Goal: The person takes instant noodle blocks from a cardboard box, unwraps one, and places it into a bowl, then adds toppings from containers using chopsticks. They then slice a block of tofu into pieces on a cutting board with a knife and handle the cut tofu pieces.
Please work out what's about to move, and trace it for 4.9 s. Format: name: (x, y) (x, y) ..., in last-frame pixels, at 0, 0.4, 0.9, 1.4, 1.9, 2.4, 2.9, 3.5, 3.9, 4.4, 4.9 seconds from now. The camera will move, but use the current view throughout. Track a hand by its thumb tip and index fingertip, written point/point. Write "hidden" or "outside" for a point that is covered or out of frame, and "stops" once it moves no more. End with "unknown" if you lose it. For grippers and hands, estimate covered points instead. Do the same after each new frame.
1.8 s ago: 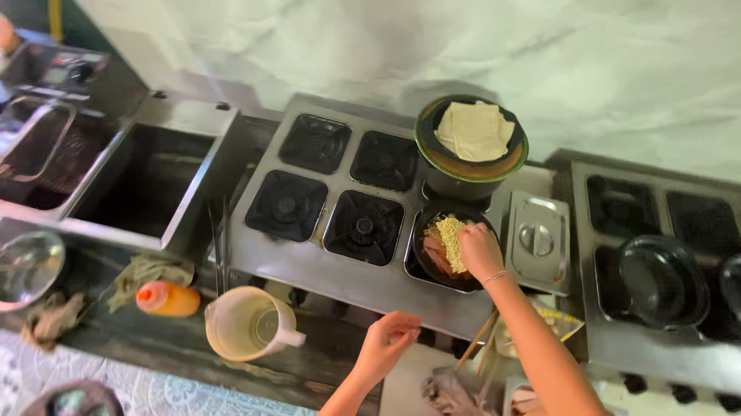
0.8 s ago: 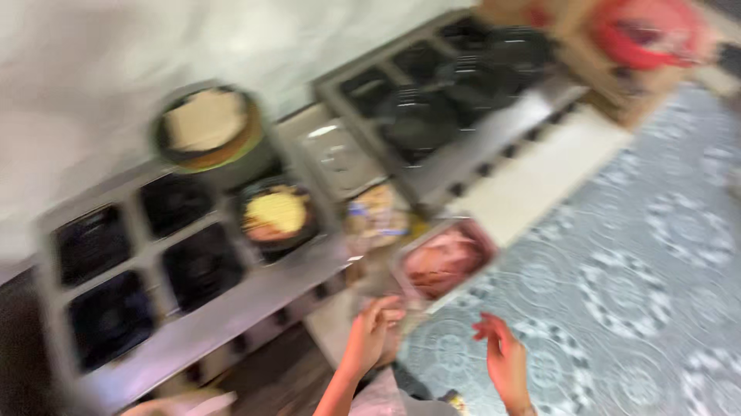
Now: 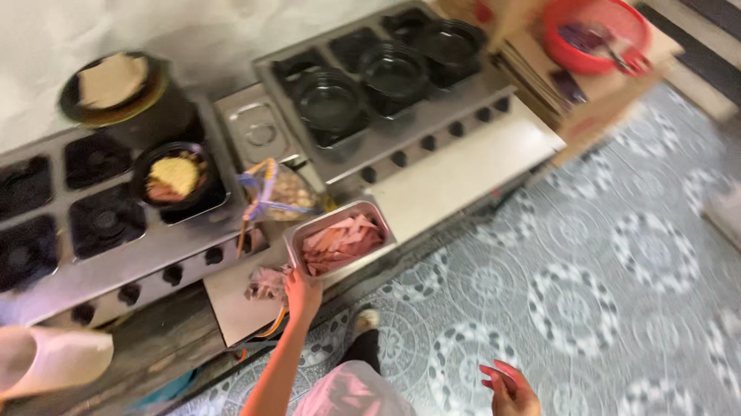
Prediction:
steel tray of pink meat slices: (340, 242) (345, 249) (395, 223) (423, 192) (427, 182) stops
pair of wooden chopsticks: (248, 229) (248, 229) (248, 229) (248, 229) (245, 225) (257, 215) (297, 146) (335, 148) (325, 117) (290, 142) (300, 155)
rectangular steel lid: (259, 132) (259, 132) (259, 132) (259, 132) (259, 132) (259, 132) (259, 132) (275, 159) (252, 131) (196, 214) (173, 246)
left hand: (318, 279)/(303, 265) (309, 276)/(305, 280) (367, 263)/(361, 263) (355, 251)/(352, 248) (258, 257)/(232, 259) (273, 247)/(269, 256) (257, 152)/(258, 161) (277, 162)/(273, 165) (255, 139)/(254, 145) (209, 225)/(203, 232) (190, 253)/(187, 261)
right hand: (493, 369)/(496, 357) (453, 283)/(449, 286) (420, 254)/(413, 230) (430, 220)/(432, 219) (304, 242)/(291, 237) (302, 211)/(279, 193) (304, 162)/(301, 156) (344, 157)/(343, 156) (341, 129)/(335, 127) (291, 147)/(293, 147) (303, 154)/(303, 154)

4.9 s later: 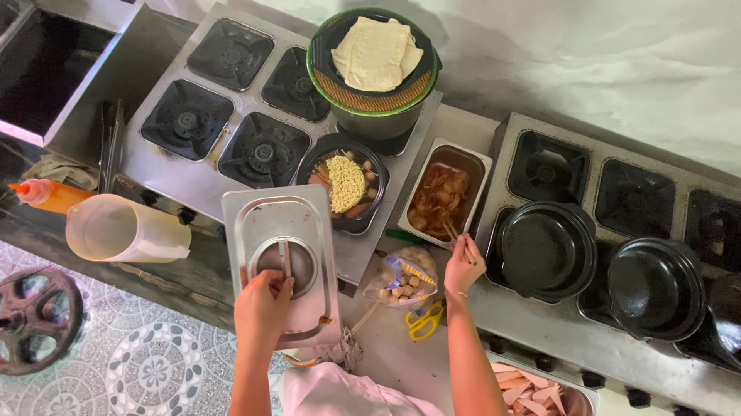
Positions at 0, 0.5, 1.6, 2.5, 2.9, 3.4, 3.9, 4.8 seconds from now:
pair of wooden chopsticks: (459, 240) (476, 242) (488, 232) (464, 220) (471, 214) (457, 211) (467, 209) (449, 209)
rectangular steel lid: (284, 266) (263, 272) (248, 270) (275, 250) (274, 250) (267, 251) (268, 251) (258, 263)
left hand: (290, 280)/(283, 280) (274, 283)/(267, 284) (260, 281)/(255, 282) (281, 266)/(273, 267) (280, 267)/(271, 267) (274, 267)/(266, 268) (276, 266)/(268, 268) (269, 276)/(263, 277)
right hand: (462, 237)/(461, 233) (484, 251)/(483, 242) (500, 242)/(494, 240) (465, 209)/(464, 207) (480, 213)/(476, 213) (459, 204)/(458, 203) (475, 200)/(473, 199) (462, 216)/(455, 211)

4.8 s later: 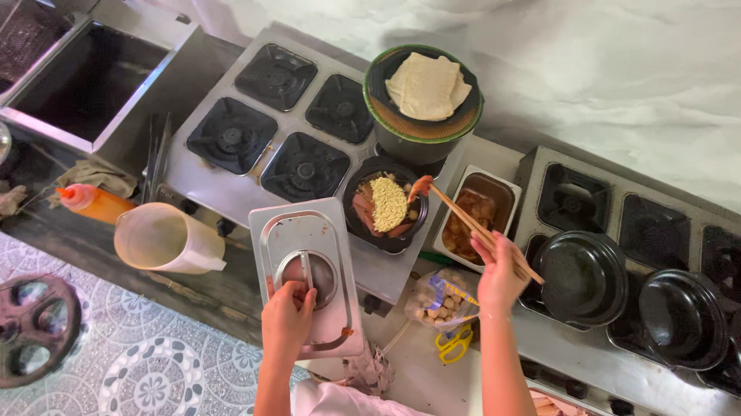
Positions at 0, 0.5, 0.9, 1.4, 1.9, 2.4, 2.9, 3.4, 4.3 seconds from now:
pair of wooden chopsticks: (484, 233) (435, 211) (441, 221) (495, 228) (499, 225) (496, 226) (493, 228) (513, 228) (445, 230)
rectangular steel lid: (307, 278) (299, 280) (318, 269) (326, 265) (323, 265) (321, 268) (321, 265) (319, 273) (333, 264)
piece of red kimchi: hidden hidden hidden hidden hidden hidden hidden (468, 181) (411, 195)
left hand: (313, 291)/(305, 293) (306, 293)/(299, 295) (323, 283)/(315, 284) (330, 278)/(321, 278) (327, 280)/(318, 279) (326, 281)/(317, 281) (327, 279)/(319, 280) (324, 286)/(316, 288) (339, 274)/(329, 275)
right hand: (504, 241)/(496, 236) (441, 208)/(437, 207) (450, 221)/(446, 217) (495, 221)/(493, 215) (503, 223)/(501, 220) (498, 214)/(494, 209) (504, 223)/(498, 221) (529, 240)/(522, 234) (451, 234)/(448, 225)

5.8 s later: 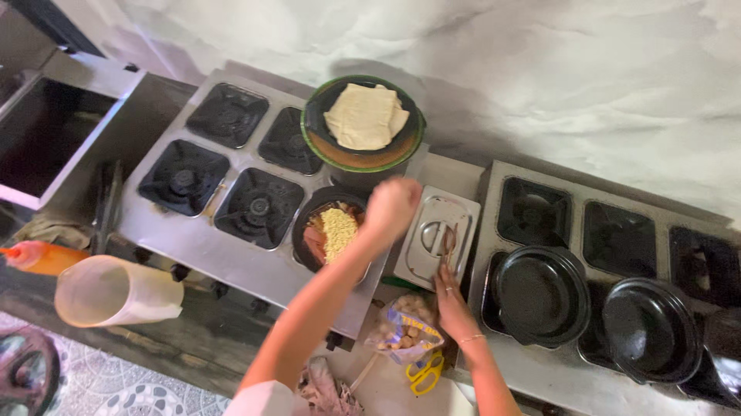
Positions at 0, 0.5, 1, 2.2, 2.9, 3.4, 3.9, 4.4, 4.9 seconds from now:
pair of wooden chopsticks: (447, 252) (446, 249) (444, 273) hidden hidden hidden hidden hidden hidden
black dish of tofu sheets: (364, 117) (367, 119) (360, 122) outside outside outside outside hidden outside
flat beige tofu sheet: (365, 116) (367, 117) (361, 120) outside outside outside outside hidden outside
left hand: (413, 198)/(414, 198) (328, 124)/(312, 123) (329, 123)/(327, 112) outside outside outside outside outside outside
right hand: (447, 303)/(436, 275) (436, 289)/(433, 260) (447, 316)/(448, 289) outside outside outside outside unknown

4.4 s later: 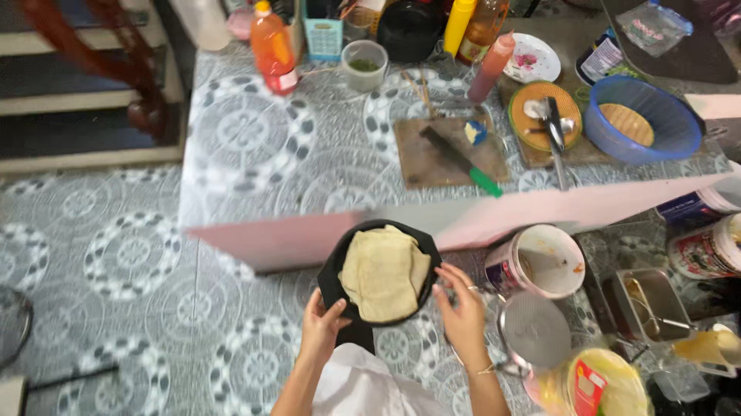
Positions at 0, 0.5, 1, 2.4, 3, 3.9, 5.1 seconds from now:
black dish of tofu sheets: (380, 273) (365, 173) (367, 159) stops
flat beige tofu sheet: (384, 274) (368, 173) (367, 159) (367, 159) (367, 159) (364, 164) (440, 145)
green-handled black knife: (462, 162) (462, 162) (462, 162) (511, 146) (533, 132) (540, 128) (540, 128)
steel cleaver with gray handle: (556, 144) (556, 144) (556, 144) (560, 138) (594, 109) (468, 146) (493, 128)
left hand: (342, 304)/(338, 288) (337, 205)/(327, 202) (336, 218)/(320, 213) (503, 208)/(495, 214) (523, 181)/(515, 189) (366, 198)/(361, 199) (426, 163)/(424, 166)
right hand: (437, 290)/(440, 275) (458, 200)/(460, 194) (464, 162)/(456, 152) (545, 197)/(552, 177) (571, 182)/(578, 164) (473, 201)/(475, 198) (483, 190)/(484, 200)

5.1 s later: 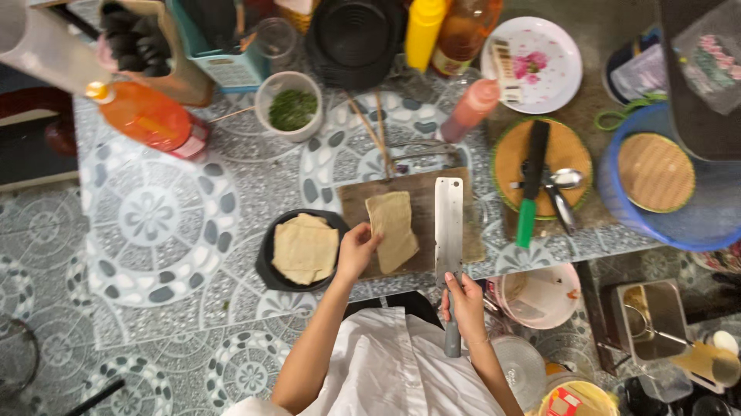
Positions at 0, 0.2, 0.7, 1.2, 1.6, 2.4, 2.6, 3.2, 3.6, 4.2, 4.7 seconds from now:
flat beige tofu sheet: (393, 231) (402, 222) stops
steel cleaver with gray handle: (449, 248) (458, 252) (413, 230) (409, 229) (415, 237) (408, 232) (407, 232) (408, 231) (408, 231) (408, 231) (414, 240)
left hand: (383, 232)/(381, 235) (393, 221)/(389, 224) (397, 238)/(379, 203) (405, 240)/(384, 204) (411, 203)/(398, 171) (375, 216)/(365, 189) (389, 228)/(374, 198) (404, 237)/(386, 202) (405, 237)/(387, 203) (405, 238)/(387, 203) (414, 211)/(407, 183)
right hand: (449, 276)/(449, 287) (459, 281)/(461, 296) (424, 253)/(432, 254) (418, 250)/(426, 249) (414, 252)/(422, 246) stops

